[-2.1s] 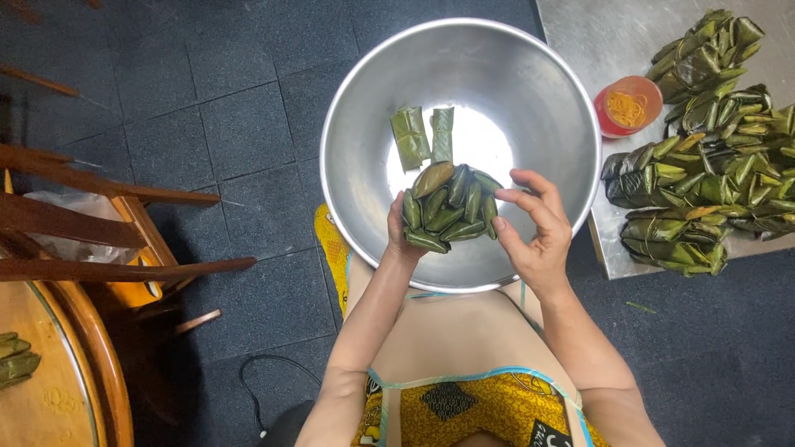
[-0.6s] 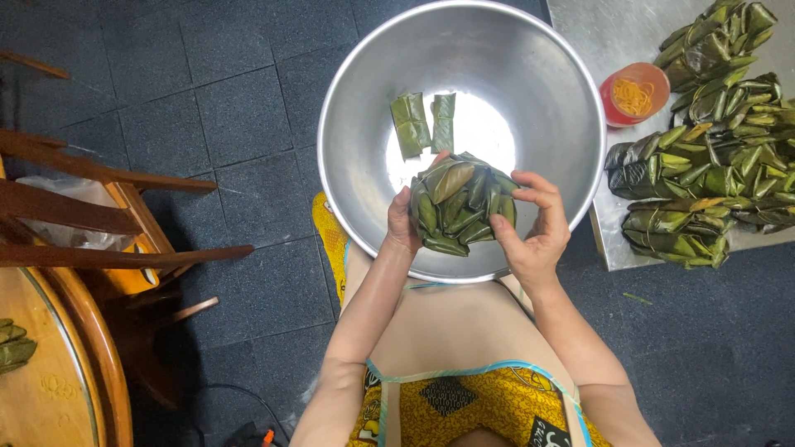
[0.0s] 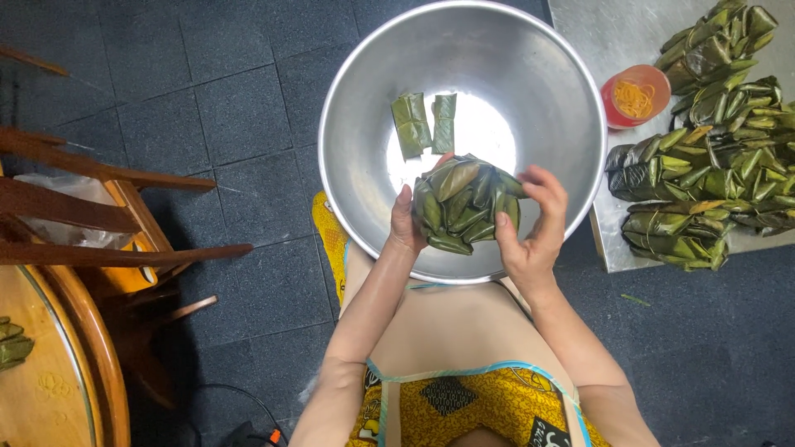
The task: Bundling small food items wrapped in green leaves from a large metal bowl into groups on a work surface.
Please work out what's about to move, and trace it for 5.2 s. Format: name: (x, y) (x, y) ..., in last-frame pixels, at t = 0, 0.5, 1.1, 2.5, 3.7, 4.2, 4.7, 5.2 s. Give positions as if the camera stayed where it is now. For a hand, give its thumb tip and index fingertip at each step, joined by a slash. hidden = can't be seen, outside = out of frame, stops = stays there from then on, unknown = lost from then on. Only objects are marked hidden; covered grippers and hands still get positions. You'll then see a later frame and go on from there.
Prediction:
tied bundle of leaf packets: (465, 204) (465, 205) (451, 205) (473, 182) (488, 167) (488, 157) stops
bunch of loose leaf packets: (424, 124) (424, 124) (424, 124) (427, 118) (395, 128) (350, 189) (376, 203) (367, 217)
left hand: (406, 177)/(449, 159) (410, 186)/(456, 155) (405, 171)/(452, 159) (447, 127)/(414, 80) (401, 113)/(393, 97) (333, 190)/(344, 154) (357, 196)/(372, 169) (347, 215)/(361, 180)
right hand: (501, 210)/(527, 187) (501, 214)/(484, 209) (429, 237)/(439, 180) (468, 207)/(462, 163) (473, 188)/(475, 146) (463, 184)/(466, 127) (466, 178)/(467, 136) (460, 182)/(469, 127)

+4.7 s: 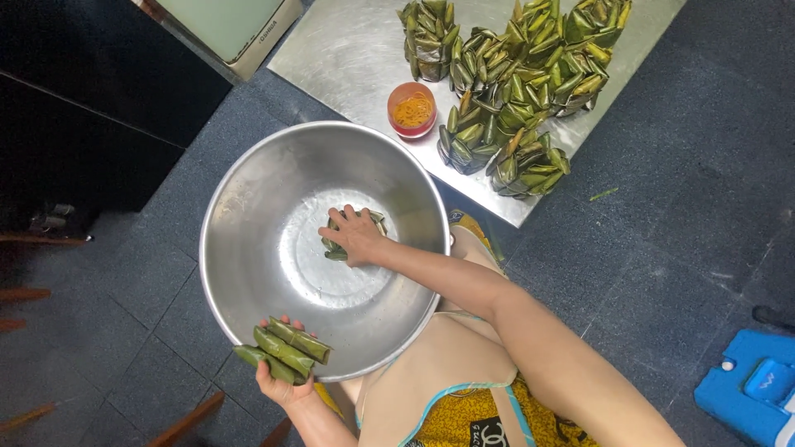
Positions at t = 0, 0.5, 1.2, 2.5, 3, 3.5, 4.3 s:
bunch of loose leaf packets: (283, 350) (284, 367) (310, 344) (318, 295) (320, 293) (331, 277) (306, 206)
left hand: (262, 362)/(265, 326) (265, 383)/(263, 341) (288, 345)/(298, 316) (299, 296)/(303, 279) (302, 298)/(307, 285) (320, 260)/(310, 260) (289, 193)/(288, 174)
right hand: (352, 258)/(324, 232) (346, 268)/(316, 229) (444, 162)/(454, 103) unknown

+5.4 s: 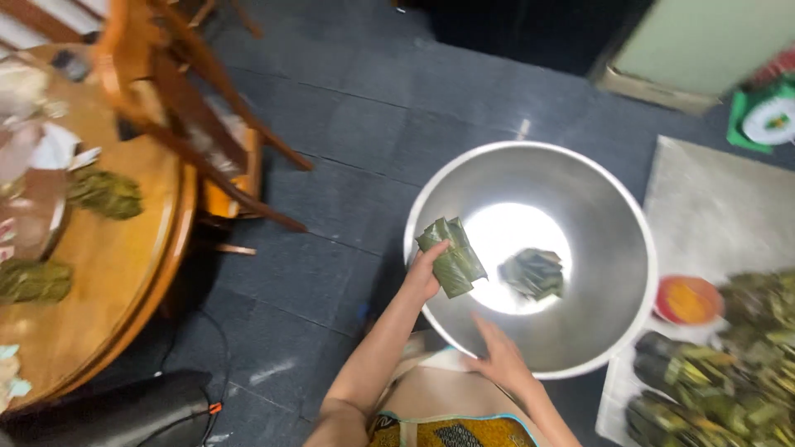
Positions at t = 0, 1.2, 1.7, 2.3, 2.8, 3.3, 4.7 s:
bunch of loose leaf packets: (452, 256) (310, 234) (192, 233) (142, 224) (119, 223) stops
left hand: (446, 241)/(447, 236) (286, 220)/(290, 217) (125, 270)/(139, 269) outside outside outside outside
right hand: (461, 350)/(473, 308) (340, 239)/(349, 192) (154, 262)/(162, 235) (130, 246)/(106, 214) (104, 250)/(77, 230) outside/(6, 401) outside

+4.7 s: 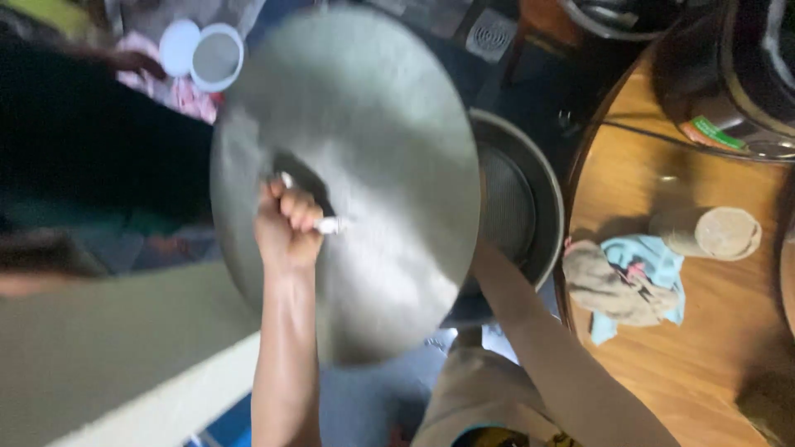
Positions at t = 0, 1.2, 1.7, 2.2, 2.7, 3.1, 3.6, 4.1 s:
large round metal pot lid: (344, 189) (399, 201) (462, 200) (417, 188) (380, 199) (439, 216) (443, 213) (459, 230)
left hand: (267, 185)/(276, 195) (379, 159)/(382, 177) (360, 192)/(361, 218) (309, 189)/(318, 210) (248, 247)/(292, 226) (338, 253)/(346, 262) (349, 261)/(350, 271) (343, 270)/(333, 255)
right hand: (448, 191)/(452, 188) outside (486, 307)/(460, 305) (379, 310)/(382, 301) (536, 207)/(542, 207) (558, 210)/(561, 204) (556, 211)/(560, 221) (554, 292)/(554, 287)

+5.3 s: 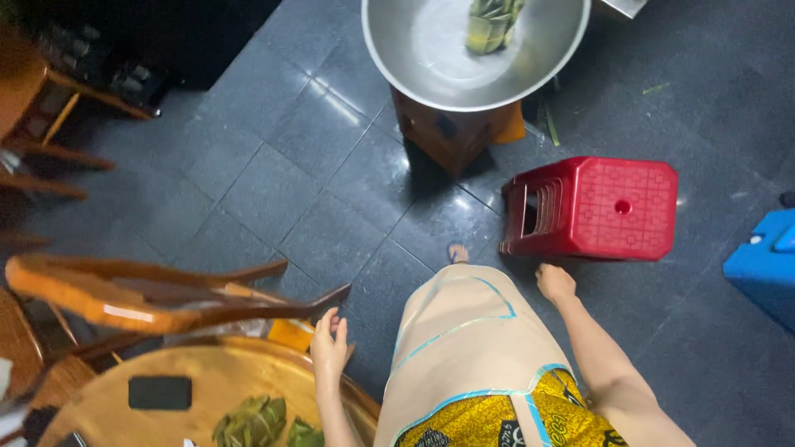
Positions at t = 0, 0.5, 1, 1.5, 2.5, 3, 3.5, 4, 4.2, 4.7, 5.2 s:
tied bundle of leaf packets: hidden outside outside outside outside outside (449, 9) stops
tied bundle of leaf packets: hidden outside outside outside outside outside outside outside outside outside (453, 49)
left hand: (342, 324)/(338, 312) (409, 187)/(405, 181) (426, 92)/(421, 77) outside outside outside/(413, 22) (416, 45)/(406, 56) outside outside outside (436, 22)/(435, 29)
right hand: (536, 272)/(537, 275) (564, 93)/(568, 102) (551, 59)/(556, 40) outside outside outside outside outside outside outside (465, 77)/(452, 26)

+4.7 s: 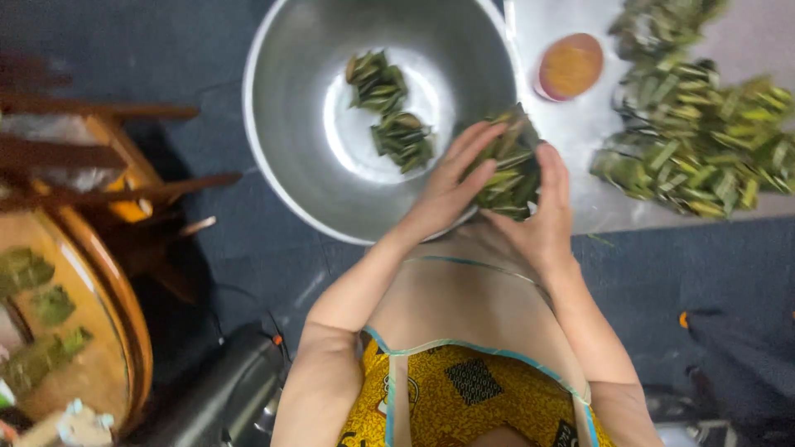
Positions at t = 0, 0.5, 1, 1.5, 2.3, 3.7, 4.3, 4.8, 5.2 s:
tied bundle of leaf packets: (507, 165) (330, 137) (344, 130) (341, 131) (345, 130) (348, 129) (345, 140) stops
tied bundle of leaf packets: (640, 171) (640, 171) (640, 171) (640, 171) (640, 171) (640, 171) (640, 171) (629, 194) (381, 206)
left hand: (488, 163)/(498, 128) (308, 111)/(322, 105) (327, 115)/(331, 100) (319, 177)/(307, 152) (320, 174)/(320, 133) (340, 184)/(327, 137) (605, 151)/(597, 136) (612, 166)/(605, 152) (357, 203)/(351, 188)
right hand: (485, 210)/(541, 146) (324, 172)/(344, 115) (350, 175)/(348, 133) (371, 194)/(357, 173) (373, 185)/(357, 162) (370, 155)/(372, 120) (601, 195)/(698, 181) (586, 214)/(690, 193) (385, 243)/(402, 171)

